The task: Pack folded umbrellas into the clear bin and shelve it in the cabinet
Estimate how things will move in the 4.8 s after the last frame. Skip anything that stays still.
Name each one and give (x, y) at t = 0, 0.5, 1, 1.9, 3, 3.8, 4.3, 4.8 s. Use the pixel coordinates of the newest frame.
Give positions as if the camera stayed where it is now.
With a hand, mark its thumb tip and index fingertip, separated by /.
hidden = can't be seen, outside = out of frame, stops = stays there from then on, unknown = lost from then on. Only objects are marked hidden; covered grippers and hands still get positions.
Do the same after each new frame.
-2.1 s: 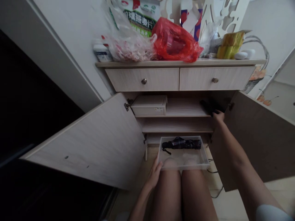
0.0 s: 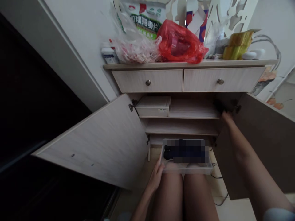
clear plastic bin: (186, 157) (186, 157) (186, 157) (183, 157) (188, 158) (187, 156) (196, 145) (206, 134)
plaid folded umbrella: (220, 107) (217, 109) (208, 124) (184, 164) (187, 165) stops
white plastic drawer housing: (153, 107) (153, 107) (153, 107) (153, 107) (154, 106) (166, 109) (156, 118) (158, 125)
left hand: (163, 162)/(163, 153) (163, 161)/(162, 153) (164, 162)/(164, 153) (163, 163)/(163, 152) (162, 111)/(162, 105) (153, 105)/(151, 107) (137, 118)/(139, 120) (135, 127)/(139, 127)

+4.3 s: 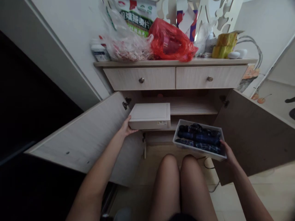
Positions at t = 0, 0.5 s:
clear plastic bin: (190, 139) (198, 128)
white plastic drawer housing: (150, 116) (152, 123)
left hand: (131, 116)/(134, 118) (130, 125)/(134, 125)

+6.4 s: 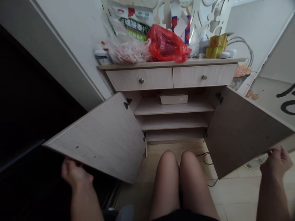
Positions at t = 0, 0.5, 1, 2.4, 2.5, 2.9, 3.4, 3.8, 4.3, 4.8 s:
left wooden cabinet door: (106, 138) (128, 134) (149, 122) (149, 116) stops
right wooden cabinet door: (243, 132) (222, 127) (203, 119) (198, 113) (198, 113) stops
left hand: (76, 157)/(73, 161) (117, 149)/(115, 148) (163, 123)/(162, 122) (171, 108)/(171, 108) (170, 108)/(171, 108) (171, 107)/(171, 107) (165, 110)/(166, 107) (159, 118)/(157, 109) (165, 117)/(165, 110) (171, 106)/(171, 105)
right hand: (274, 145)/(272, 149) (236, 141)/(237, 140) (191, 121)/(192, 122) (177, 104)/(178, 106) (177, 104)/(178, 106) (177, 103)/(178, 106) (180, 111)/(183, 104) (187, 115)/(188, 104) (185, 114)/(184, 107) (177, 106)/(178, 106)

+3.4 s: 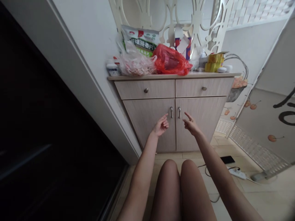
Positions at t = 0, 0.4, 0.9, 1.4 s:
left hand: (167, 119)/(168, 115) (162, 125)/(160, 117) (167, 125)/(167, 118) (173, 114)/(173, 113)
right hand: (182, 119)/(184, 112) (189, 124)/(189, 113) (187, 123)/(185, 116) (178, 114)/(180, 114)

